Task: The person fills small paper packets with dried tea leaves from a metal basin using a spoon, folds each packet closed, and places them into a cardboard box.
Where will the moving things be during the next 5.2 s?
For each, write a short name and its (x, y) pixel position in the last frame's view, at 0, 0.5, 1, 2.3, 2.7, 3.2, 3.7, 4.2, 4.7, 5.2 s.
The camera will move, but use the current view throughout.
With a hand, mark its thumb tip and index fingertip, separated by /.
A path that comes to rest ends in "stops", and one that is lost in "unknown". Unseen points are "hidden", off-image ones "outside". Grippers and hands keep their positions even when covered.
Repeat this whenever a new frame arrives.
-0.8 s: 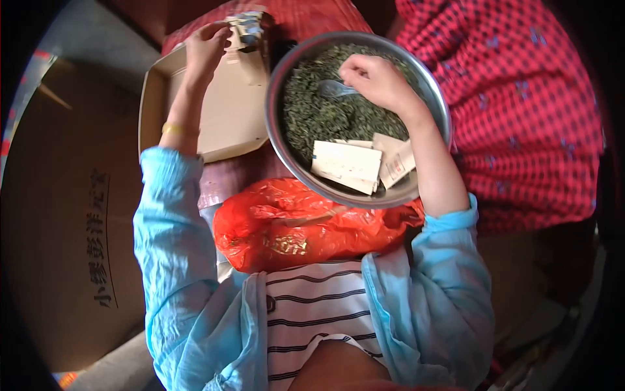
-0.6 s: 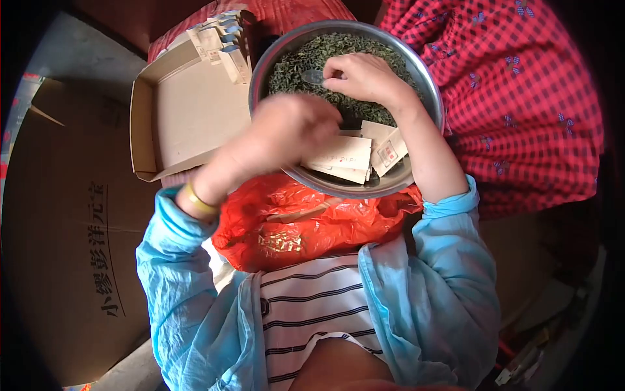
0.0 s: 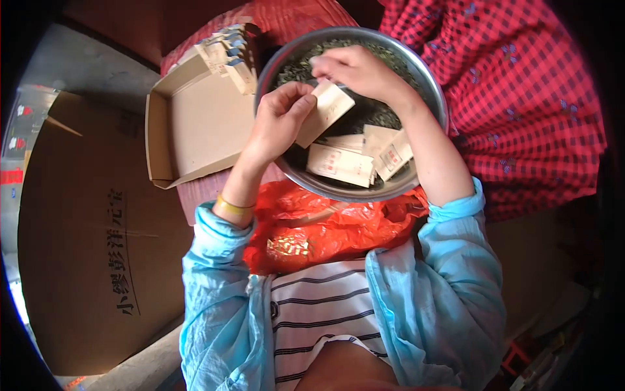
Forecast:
clear plastic spoon: hidden hidden hidden hidden (333, 79) (324, 82) (329, 64) (320, 74) (333, 53) (330, 57)
kraft paper tea packet: (321, 112) (301, 71) (279, 93) (296, 100) (298, 107) (301, 101) stops
left hand: (313, 97)/(318, 99) (294, 92)/(277, 60) (284, 98)/(247, 65) (313, 111)/(284, 74) (311, 114)/(290, 80) stops
right hand: (314, 64)/(317, 74) (318, 56)/(314, 66) (302, 79)/(304, 93) (307, 101)/(316, 94) (303, 85)/(303, 87) (340, 90)/(346, 86) (341, 59)/(340, 55) (318, 61)/(324, 64) (350, 18)/(344, 37) (330, 41)/(338, 43)

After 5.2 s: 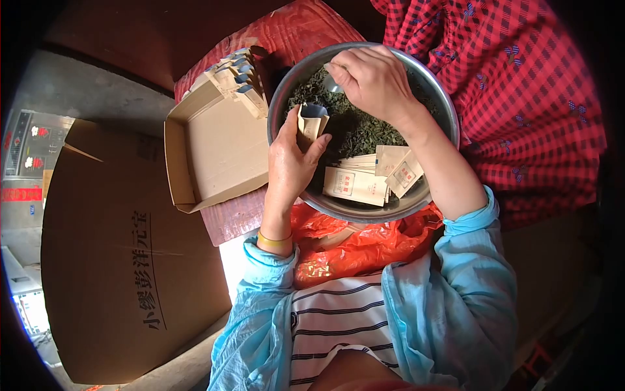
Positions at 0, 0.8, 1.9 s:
right hand: (332, 67)/(340, 68) (336, 57)/(336, 65) (341, 52)/(341, 66)

